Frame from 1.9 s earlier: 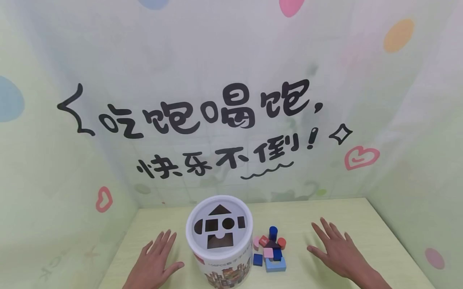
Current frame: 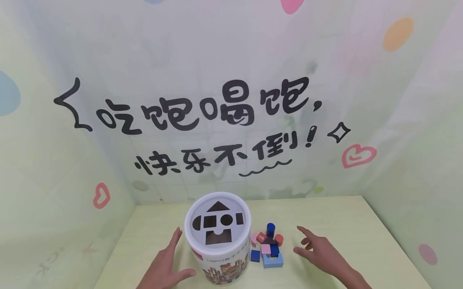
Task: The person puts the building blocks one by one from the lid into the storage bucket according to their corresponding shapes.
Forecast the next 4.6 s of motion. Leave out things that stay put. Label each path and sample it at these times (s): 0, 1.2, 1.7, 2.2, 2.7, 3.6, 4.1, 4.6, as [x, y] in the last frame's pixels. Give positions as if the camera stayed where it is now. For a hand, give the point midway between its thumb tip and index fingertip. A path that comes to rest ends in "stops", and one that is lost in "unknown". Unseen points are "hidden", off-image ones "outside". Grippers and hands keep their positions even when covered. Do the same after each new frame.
light blue arch block: [273, 261] [273, 261] [273, 261] [272, 260] [274, 259] [268, 253] [267, 252] [263, 252]
left hand: [181, 248] [196, 249] stops
right hand: [288, 238] [270, 257] [270, 260] [270, 260] [272, 258] [265, 252] [264, 250] [260, 249]

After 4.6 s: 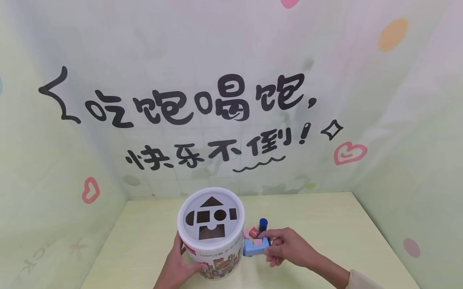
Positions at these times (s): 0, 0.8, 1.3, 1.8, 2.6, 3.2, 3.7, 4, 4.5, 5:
light blue arch block: [256, 247] [252, 237] [243, 234] [234, 233] [221, 230] [213, 231] [212, 230] [212, 233] hidden hidden
right hand: [254, 244] [250, 235] [242, 231] [232, 231] [220, 229] [211, 230] [210, 227] [212, 225] [224, 216] [234, 208]

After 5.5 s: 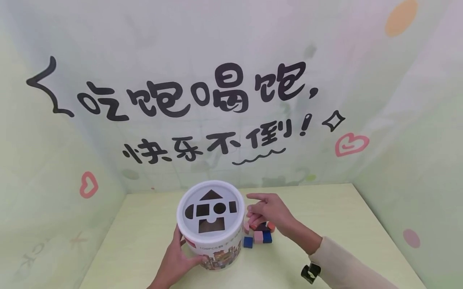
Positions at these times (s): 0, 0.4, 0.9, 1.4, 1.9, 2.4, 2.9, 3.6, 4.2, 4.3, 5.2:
dark blue cylinder block: [263, 215] [263, 215] [263, 215] [263, 215] [263, 215] [262, 214] [260, 208] [255, 207] [254, 193] [252, 193] [230, 200]
right hand: [241, 201] [247, 199] [253, 201] [256, 208] [255, 214] [255, 212] [252, 206] [248, 204] [247, 190] [245, 190] [222, 197]

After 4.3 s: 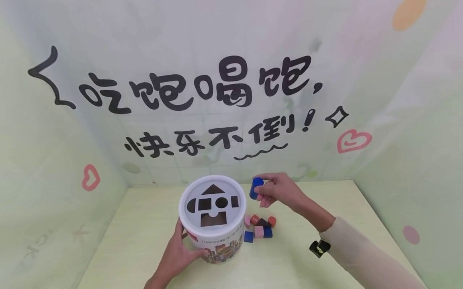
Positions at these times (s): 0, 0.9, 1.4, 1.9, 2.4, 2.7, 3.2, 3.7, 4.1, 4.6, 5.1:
dark blue cylinder block: [256, 188] [234, 194] [224, 194] hidden hidden hidden hidden hidden hidden hidden hidden
right hand: [247, 185] [224, 191] [214, 193] [219, 192] [236, 188] [247, 188] [263, 202] [266, 213] [265, 217] [263, 220] [262, 221]

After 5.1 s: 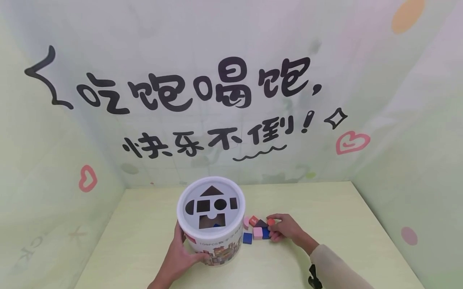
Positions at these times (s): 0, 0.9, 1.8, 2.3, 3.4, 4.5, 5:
red cylinder block: [271, 222] [268, 210] [255, 205] [254, 200] [231, 199] [221, 199] hidden
right hand: [261, 222] [258, 210] [244, 206] [242, 202] [219, 202] [209, 202] [215, 199]

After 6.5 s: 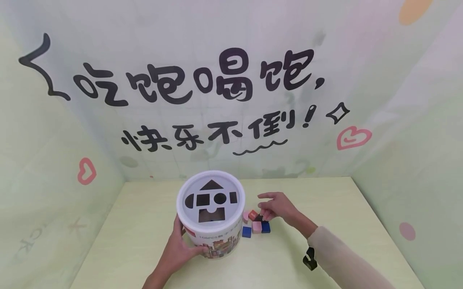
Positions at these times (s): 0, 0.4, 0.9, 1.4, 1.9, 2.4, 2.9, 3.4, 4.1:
dark brown triangular block: [260, 218] [260, 218] [260, 218] [260, 218] [260, 218] [260, 217] [262, 217] [261, 213] [252, 203]
right hand: [251, 201] [255, 207] [254, 216] [252, 219] [252, 218] [252, 217] [254, 217] [254, 213] [245, 204]

